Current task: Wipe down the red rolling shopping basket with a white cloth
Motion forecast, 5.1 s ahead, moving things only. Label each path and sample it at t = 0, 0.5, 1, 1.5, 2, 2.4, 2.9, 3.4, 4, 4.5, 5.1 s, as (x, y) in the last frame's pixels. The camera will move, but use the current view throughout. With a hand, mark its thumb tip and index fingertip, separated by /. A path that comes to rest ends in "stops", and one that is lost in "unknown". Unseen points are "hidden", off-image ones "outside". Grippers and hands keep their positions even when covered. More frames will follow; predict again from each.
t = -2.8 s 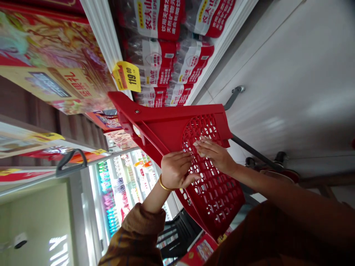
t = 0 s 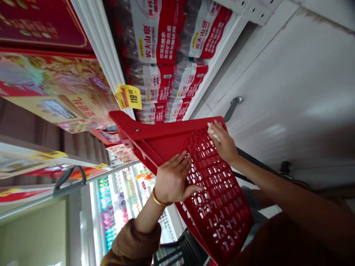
red rolling shopping basket: (201, 177) (201, 175) (201, 178) (202, 181) (202, 187) (204, 188) (204, 189) (198, 186) (199, 184) (200, 184) (198, 187)
white cloth: (212, 131) (204, 140) (209, 128) (196, 141) (195, 150) (194, 137) (190, 155) (183, 139) (183, 133) (177, 139) (177, 172)
left hand: (203, 189)/(196, 162) (202, 187)/(195, 165) (204, 192)/(197, 171) (204, 196)/(197, 176) (198, 195)/(197, 175) (196, 202)/(192, 163) (195, 202)/(190, 163) (183, 188)/(179, 150) (183, 190)/(179, 151) (182, 187)/(177, 148) (179, 191)/(162, 148)
right hand: (213, 135)/(210, 122) (207, 148)/(198, 137) (210, 136)/(204, 124) (201, 148)/(188, 141) (199, 157)/(190, 148) (196, 145)/(188, 134) (198, 161)/(185, 155) (184, 140)/(183, 142) (181, 138)/(179, 121) (182, 143)/(171, 131) (185, 170)/(168, 168)

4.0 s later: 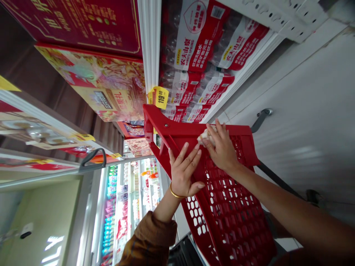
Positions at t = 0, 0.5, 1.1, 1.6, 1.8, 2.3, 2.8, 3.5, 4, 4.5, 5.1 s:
red rolling shopping basket: (222, 186) (222, 186) (221, 189) (219, 187) (219, 187) (219, 187) (216, 190) (192, 212) (194, 198) (196, 189) (194, 198)
white cloth: (206, 136) (200, 140) (198, 171) (191, 146) (190, 153) (195, 164) (185, 150) (205, 185) (214, 212) (224, 260) outside
left hand: (205, 188)/(204, 151) (204, 185)/(201, 149) (201, 188)/(187, 146) (203, 193)/(181, 151) (204, 192)/(181, 151) (205, 187)/(177, 150) (203, 191)/(177, 152) (197, 188)/(174, 152) (203, 176)/(185, 140) (208, 174)/(190, 134) (236, 224)/(208, 165)
right hand: (204, 140)/(205, 124) (204, 146)/(197, 132) (204, 172)/(191, 166) (190, 150)/(183, 135) (195, 154)/(182, 145) (199, 165)/(185, 158) (187, 153)/(173, 145) (205, 183)/(190, 175) (220, 219)/(203, 204) (239, 262)/(211, 256) outside

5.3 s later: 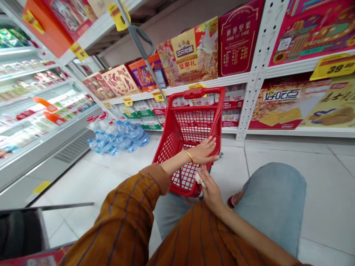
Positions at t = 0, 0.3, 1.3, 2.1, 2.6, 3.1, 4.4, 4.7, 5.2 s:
red rolling shopping basket: (190, 142) (190, 144) (187, 144) (184, 145) (187, 143) (188, 139) (196, 136) stops
white cloth: (199, 177) (195, 184) (184, 200) (189, 191) (198, 174) (197, 170) (187, 171) (184, 171) (192, 164)
left hand: (219, 158)/(217, 143) (218, 162)/(219, 146) (204, 174)/(208, 160) (192, 201)/(181, 179) (196, 193)/(191, 181) (191, 188)/(191, 179) (184, 178)/(180, 166) (180, 176)/(180, 167) (180, 174)/(182, 166)
right hand: (203, 183)/(198, 171) (200, 189)/(194, 177) (193, 201)/(182, 192) (193, 195)/(183, 190) (202, 175)/(192, 175) (199, 170)/(192, 170) (189, 171)/(180, 168) (184, 175)/(178, 168) (195, 165)/(188, 163)

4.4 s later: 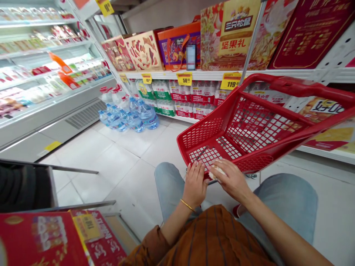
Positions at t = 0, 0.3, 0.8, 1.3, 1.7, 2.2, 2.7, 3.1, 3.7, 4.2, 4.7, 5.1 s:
red rolling shopping basket: (233, 134) (231, 132) (233, 131) (235, 132) (238, 134) (240, 136) (239, 137) (240, 135) (239, 135) (238, 135) (237, 135) (235, 136)
white cloth: (215, 173) (210, 171) (220, 166) (226, 161) (216, 162) (216, 163) (227, 161) (211, 163) (227, 162) (216, 164) (228, 162) (225, 162)
left hand: (207, 179)/(205, 164) (203, 175)/(205, 166) (203, 172)/(207, 164) (201, 169)/(206, 161) (203, 168)/(205, 156) (203, 166)/(207, 158) (205, 165)/(208, 158) (204, 166)/(207, 159) (204, 166)/(208, 159) (203, 166)/(207, 160) (199, 165)/(203, 159) (212, 168)/(210, 154)
right hand: (216, 173)/(208, 167) (208, 175)/(205, 166) (224, 167)/(216, 163) (225, 162)/(221, 157) (214, 163)/(212, 157) (219, 165)/(212, 160) (228, 163)/(223, 157) (214, 165)/(207, 159) (229, 162)/(225, 155) (216, 165)/(212, 159) (231, 162)/(225, 157) (226, 163)/(221, 156)

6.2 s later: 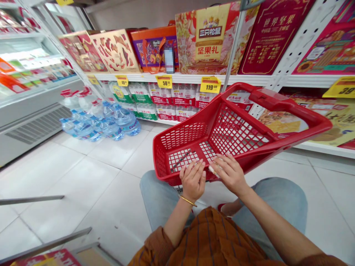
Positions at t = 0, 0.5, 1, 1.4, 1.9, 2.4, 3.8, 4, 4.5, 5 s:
red rolling shopping basket: (214, 137) (214, 138) (214, 138) (213, 137) (214, 138) (212, 139) (210, 139) stops
white cloth: (214, 169) (217, 166) (216, 165) (215, 164) (216, 164) (219, 160) (218, 159) (226, 157) (217, 160) (235, 158)
left hand: (203, 172)/(206, 162) (202, 172)/(205, 163) (200, 170)/(203, 162) (198, 170)/(201, 162) (191, 169)/(195, 161) (210, 167)/(211, 155) (203, 169)/(210, 158) (204, 169)/(210, 158) (208, 171)/(210, 159) (207, 171)/(210, 160)
right hand: (215, 169)/(210, 163) (218, 165)/(212, 160) (215, 166)/(210, 160) (216, 163)/(212, 158) (217, 163)/(212, 158) (221, 158)/(213, 153) (218, 167)/(210, 161) (228, 165)/(219, 159) (215, 167)/(207, 162) (234, 161)/(225, 157)

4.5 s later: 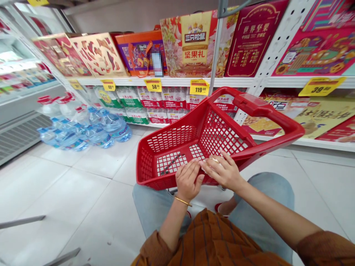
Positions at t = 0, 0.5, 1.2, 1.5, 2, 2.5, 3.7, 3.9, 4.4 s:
white cloth: (210, 163) (226, 159) (219, 162) (218, 163) (231, 163) (229, 163) (237, 160) (239, 159) (246, 158)
left hand: (201, 175)/(202, 162) (200, 174)/(203, 162) (198, 169)/(197, 156) (222, 175)/(213, 152) (221, 172)/(220, 155) (220, 171)/(220, 157) (216, 170)/(218, 157) (215, 170)/(217, 156) (205, 168)/(209, 156)
right hand: (208, 169)/(200, 165) (225, 162)/(217, 159) (217, 164)/(212, 156) (221, 168)/(213, 156) (235, 166)/(228, 157) (232, 168)/(225, 159) (237, 164)/(231, 157) (242, 164)/(233, 157) (248, 161)/(239, 155)

